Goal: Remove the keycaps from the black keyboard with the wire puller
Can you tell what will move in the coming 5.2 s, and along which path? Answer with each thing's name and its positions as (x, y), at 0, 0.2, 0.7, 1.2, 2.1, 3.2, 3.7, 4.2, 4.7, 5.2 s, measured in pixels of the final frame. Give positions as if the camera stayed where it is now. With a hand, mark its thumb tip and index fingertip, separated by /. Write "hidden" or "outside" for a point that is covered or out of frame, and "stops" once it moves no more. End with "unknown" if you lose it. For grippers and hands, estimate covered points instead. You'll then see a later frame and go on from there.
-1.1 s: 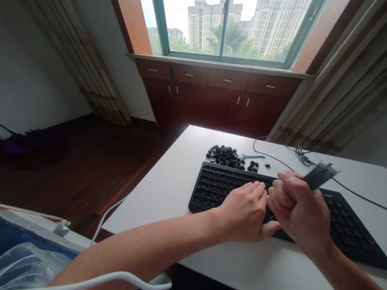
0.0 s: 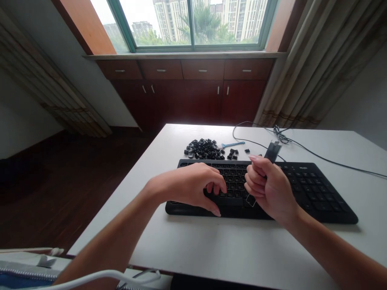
dark gray wire keycap puller: (265, 168) (264, 169) (262, 172) (248, 177) (223, 170) (215, 166) (224, 162) (237, 157) (241, 150) (264, 139)
long black spacebar keycap: (227, 201) (227, 201) (225, 201) (216, 202) hidden (206, 203) (206, 190) (205, 187) (215, 161) (211, 150)
left hand: (222, 218)/(226, 197) (222, 211)/(224, 201) (220, 207)/(223, 201) (213, 222)/(220, 196) (224, 212)/(229, 182) (211, 221)/(216, 197) (210, 202)/(212, 190) (209, 189)/(215, 185) (221, 164)/(220, 164) (202, 146)/(201, 144)
right hand: (248, 156)/(266, 177) (246, 158)/(261, 178) (246, 162)/(252, 183) (235, 168)/(237, 186) (211, 158)/(219, 189) (201, 158)/(211, 180) (212, 153)/(218, 174) (224, 149)/(228, 166) (233, 142)/(229, 149) (265, 124)/(256, 137)

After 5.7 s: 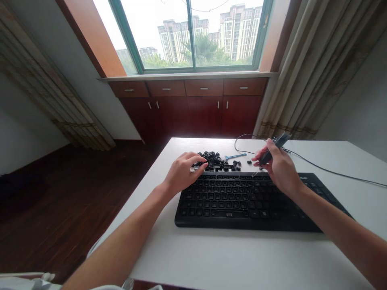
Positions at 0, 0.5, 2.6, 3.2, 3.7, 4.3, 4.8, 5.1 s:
dark gray wire keycap puller: (270, 152) (297, 158) (304, 172) (300, 170) (302, 170) (287, 165) (283, 169) (277, 176)
black keyboard: (262, 201) (262, 201) (253, 200) (244, 198) (240, 200) (249, 198) stops
long black spacebar keycap: (212, 167) (222, 167) stops
left hand: (206, 164)/(207, 162) (217, 176)/(219, 171) (198, 159)/(181, 174) (192, 161)/(176, 173) unknown
right hand: (270, 138)/(263, 152) (295, 146)/(286, 158) (292, 168)/(300, 176) (288, 166)/(293, 175) (290, 164)/(299, 174) (287, 155)/(277, 169) (278, 162)/(268, 173) (267, 176)/(261, 180)

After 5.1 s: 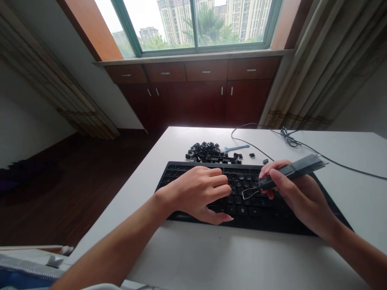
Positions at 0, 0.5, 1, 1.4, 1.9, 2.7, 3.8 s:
dark gray wire keycap puller: (284, 174) (280, 187) (278, 188) (278, 188) (279, 189) (278, 199) (273, 190)
left hand: (233, 219)/(223, 198) (219, 197)/(216, 186) (222, 221)/(210, 187) (224, 212)/(212, 186) (227, 204)/(212, 187) (239, 226)/(228, 204) (237, 217)/(228, 207)
right hand: (272, 174)/(264, 178) (264, 193)/(255, 193) (263, 193)/(255, 193) (264, 193)/(255, 194) (264, 195)/(256, 194) (257, 207)/(251, 203) (255, 200)/(250, 197)

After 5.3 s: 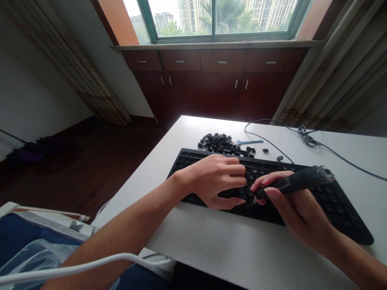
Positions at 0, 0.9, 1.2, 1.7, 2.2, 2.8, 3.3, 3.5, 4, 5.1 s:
dark gray wire keycap puller: (289, 184) (266, 181) (268, 180) (255, 175) (270, 174) (255, 164) (291, 153) (302, 154) (303, 162) (302, 165)
small black keycap: hidden hidden hidden hidden hidden hidden (262, 191) (256, 194) (245, 199) (210, 143)
left hand: (243, 201)/(235, 189) (238, 209)/(254, 173) (250, 222)/(271, 172) (256, 208)/(263, 191) (257, 209)/(264, 197) (259, 209)/(257, 202) (263, 214)/(266, 186) (256, 216)/(265, 189) (247, 208)/(247, 199) (215, 142)/(216, 138)
right hand: (268, 192)/(263, 187) (247, 187)/(244, 184) (254, 181)/(242, 182) (238, 164)/(247, 194) (255, 159)/(260, 194) (240, 156)/(252, 186) (272, 138)/(288, 168) (283, 140)/(295, 167) (290, 150)/(287, 166) (300, 148)/(293, 164)

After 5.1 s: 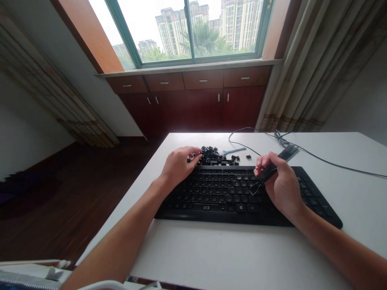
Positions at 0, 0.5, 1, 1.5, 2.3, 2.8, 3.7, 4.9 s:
dark gray wire keycap puller: (273, 168) (268, 166) (258, 168) (251, 169) (248, 169) (247, 169) (245, 168) (245, 166)
left hand: (201, 156)/(202, 152) (240, 192)/(239, 171) (232, 181)/(237, 174) (237, 183)/(234, 172) (235, 178)/(232, 168) (233, 177)/(232, 166) stops
right hand: (270, 153)/(267, 168) (275, 152)/(258, 165) (259, 158)/(245, 168) (249, 165)/(242, 168) (243, 175)/(240, 166) (240, 179)/(238, 166) (244, 174)/(239, 163) (248, 171)/(242, 163)

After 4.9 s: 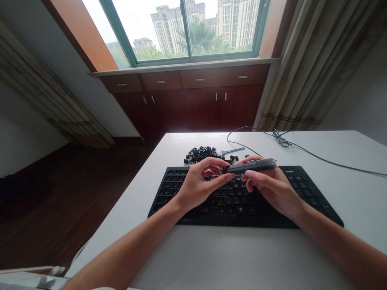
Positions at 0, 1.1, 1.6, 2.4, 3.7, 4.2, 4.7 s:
right hand: (248, 173)/(241, 164) (249, 171)/(242, 164) (250, 170)/(241, 162) (248, 164)/(241, 163) stops

